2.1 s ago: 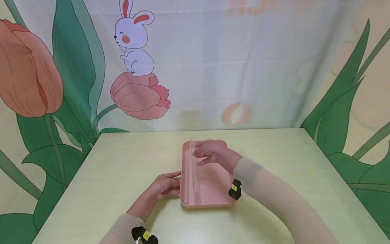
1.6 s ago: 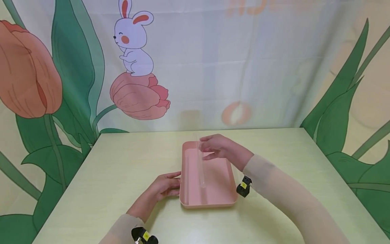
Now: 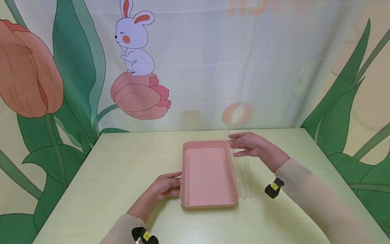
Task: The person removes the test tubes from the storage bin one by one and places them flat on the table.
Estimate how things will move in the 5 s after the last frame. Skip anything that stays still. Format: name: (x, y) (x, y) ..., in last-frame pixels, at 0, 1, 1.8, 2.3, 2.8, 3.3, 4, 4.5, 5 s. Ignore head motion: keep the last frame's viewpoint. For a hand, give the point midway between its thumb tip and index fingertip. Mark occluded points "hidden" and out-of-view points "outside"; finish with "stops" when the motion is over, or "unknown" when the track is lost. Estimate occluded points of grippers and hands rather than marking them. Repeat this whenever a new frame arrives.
clear test tube: (232, 157) (251, 158) (257, 161) (258, 164) (258, 167) (257, 170) (255, 171) stops
right hand: (221, 137) (237, 140) (242, 143) (243, 146) (243, 149) (242, 152) stops

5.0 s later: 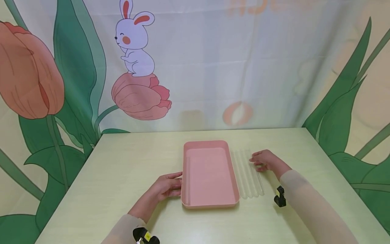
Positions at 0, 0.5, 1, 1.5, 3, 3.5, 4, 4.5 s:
right hand: (241, 155) (242, 154) (244, 145) (237, 133) (196, 144) (192, 148) (188, 154) (186, 158)

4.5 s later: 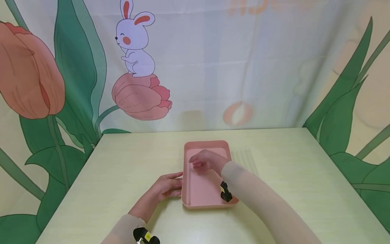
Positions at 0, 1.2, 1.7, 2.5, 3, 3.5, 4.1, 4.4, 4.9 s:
clear test tube: (188, 181) (188, 181) (188, 181) (188, 175) (193, 169) (196, 165) (208, 160) (216, 159) (228, 158)
right hand: (186, 158) (185, 161) (184, 160) (186, 156) (189, 151) (190, 147) (202, 142) (208, 141) (218, 140)

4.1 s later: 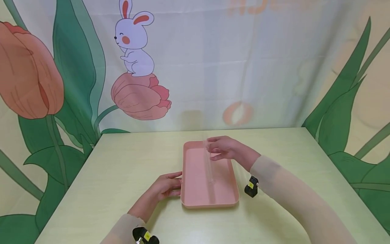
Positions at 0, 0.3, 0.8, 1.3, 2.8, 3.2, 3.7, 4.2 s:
clear test tube: (208, 160) (215, 159) (227, 158) (240, 157) (261, 167) (262, 170) stops
right hand: (201, 142) (207, 141) (217, 140) (228, 139) (246, 149) (246, 151) stops

